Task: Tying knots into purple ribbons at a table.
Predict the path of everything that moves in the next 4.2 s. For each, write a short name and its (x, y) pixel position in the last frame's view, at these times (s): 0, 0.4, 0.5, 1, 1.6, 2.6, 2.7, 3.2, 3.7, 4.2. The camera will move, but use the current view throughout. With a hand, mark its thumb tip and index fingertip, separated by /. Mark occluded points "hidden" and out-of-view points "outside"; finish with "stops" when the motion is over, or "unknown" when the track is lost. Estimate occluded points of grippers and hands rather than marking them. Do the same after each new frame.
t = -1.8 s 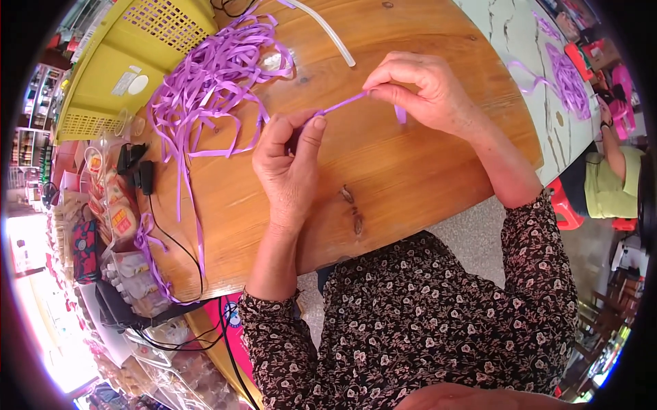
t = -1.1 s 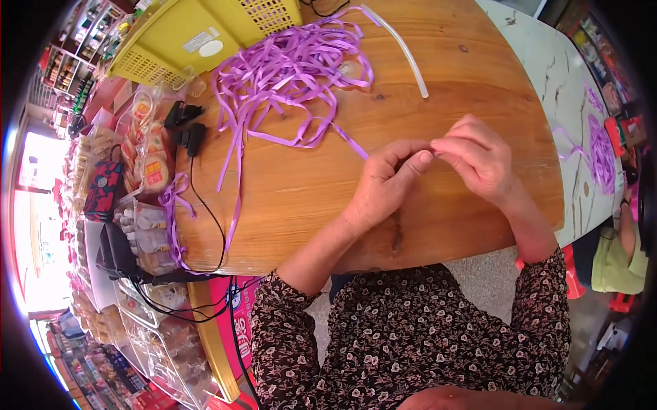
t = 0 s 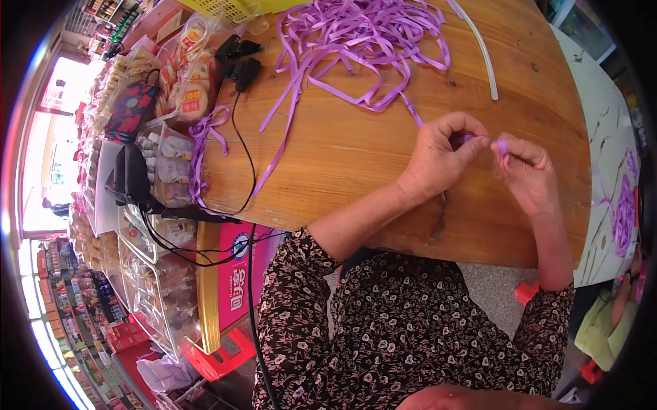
purple ribbon: (468, 138) (466, 137) (470, 139) (478, 135) (468, 147) (478, 145) (483, 146) (489, 150) (487, 142) (489, 149)
left hand: (486, 146)/(482, 139) (480, 142)/(480, 136) (483, 144)/(482, 138) (479, 140)/(480, 140) (478, 154)/(478, 153) (484, 152)/(483, 146) stops
right hand: (506, 164)/(498, 149) (493, 142)/(487, 125) (491, 144)/(487, 126) (483, 150)/(480, 132) (494, 173)/(491, 150) (498, 151)/(493, 151) (501, 151)/(494, 152) (503, 153)/(495, 153) (498, 150)/(499, 137) (502, 156)/(502, 153)

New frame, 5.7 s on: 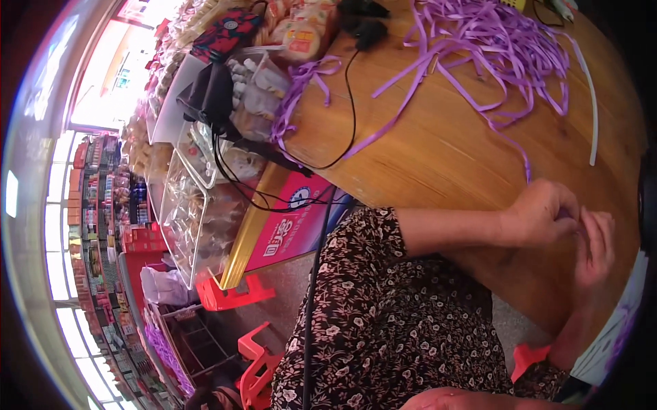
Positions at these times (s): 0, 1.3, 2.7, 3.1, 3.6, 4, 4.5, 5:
purple ribbon: (544, 200) (566, 196) (576, 212) (571, 208) (575, 184) (573, 183) (577, 188) (579, 207)
left hand: (569, 223)/(568, 219) (612, 170)/(623, 198) (592, 206)/(588, 211) (574, 186)/(583, 176) (563, 187)/(562, 189) (558, 163)/(561, 161) (568, 182)/(573, 168) (571, 197)/(574, 198)
right hand: (584, 231)/(585, 217) (597, 228)/(598, 189) (590, 224)/(597, 215) (576, 225)/(578, 224) (572, 216)/(579, 216) (583, 214)/(588, 213) (576, 222)/(582, 225) (584, 229)/(593, 214)

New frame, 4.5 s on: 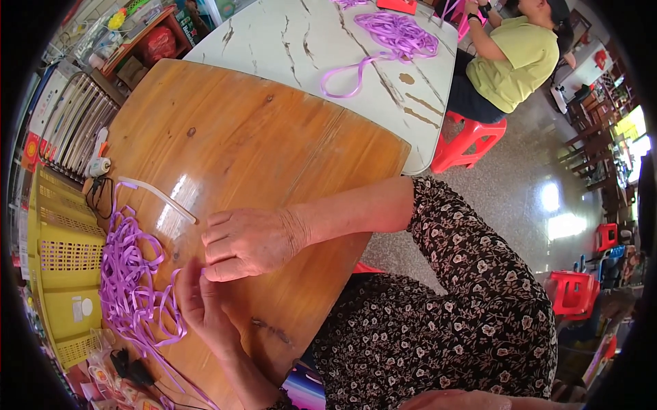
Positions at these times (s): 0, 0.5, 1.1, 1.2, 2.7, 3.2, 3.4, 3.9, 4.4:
purple ribbon: (201, 273) (215, 273) (214, 265) (214, 265) (204, 269) (204, 269) (205, 268) (210, 269) (217, 276)
left hand: (202, 277)/(195, 259) (211, 278)/(216, 264) (214, 274)/(214, 267) (215, 274)/(215, 268) (209, 276)/(205, 272) (211, 275)/(205, 268) (214, 274)/(208, 268) (214, 275)/(213, 270) (218, 272)/(222, 267)
right hand: (226, 279)/(227, 270) (230, 268)/(209, 269) (212, 233)/(197, 232) (213, 235)/(197, 235) (219, 259)/(199, 261) (219, 269)/(198, 266) (220, 268)/(202, 269) (222, 268)/(207, 264) (225, 260)/(208, 263)

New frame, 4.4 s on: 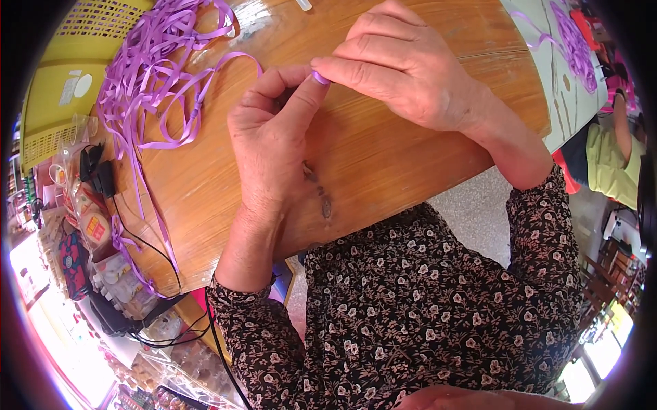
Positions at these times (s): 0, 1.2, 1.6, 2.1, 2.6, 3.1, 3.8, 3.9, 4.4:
purple ribbon: (319, 77) (320, 66) (331, 62) (333, 68) (315, 63) (326, 65) (319, 65) (317, 65) (322, 68)
left hand: (321, 73)/(327, 73) (326, 71)/(320, 66) (323, 79)/(320, 61) (324, 85)/(323, 64) (306, 80)/(310, 60) (328, 83)/(324, 65) (313, 81)/(315, 68) (310, 81)/(312, 69) (323, 81)/(321, 69)
right hand: (358, 63)/(334, 48) (350, 69)/(349, 62) (350, 59)/(348, 59) (346, 53)/(344, 64) (344, 66)/(340, 50) (364, 61)/(359, 53) (352, 60)/(346, 47) (352, 71)/(342, 53) (354, 49)/(339, 37)

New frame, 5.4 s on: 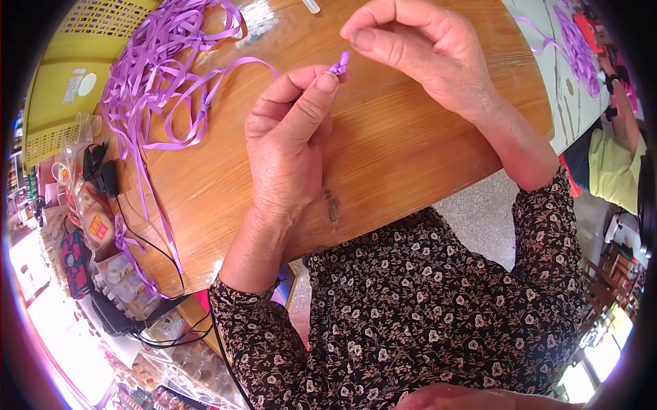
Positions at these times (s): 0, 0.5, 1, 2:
purple ribbon: (338, 68) (319, 84) (322, 78) (321, 69)
left hand: (321, 82)/(330, 74) (334, 86)/(339, 83) (323, 81)/(321, 86) (298, 79)/(309, 79)
right hand: (358, 54)/(343, 41) (361, 70)/(340, 73) (365, 58)/(350, 47) (346, 88)/(325, 55)

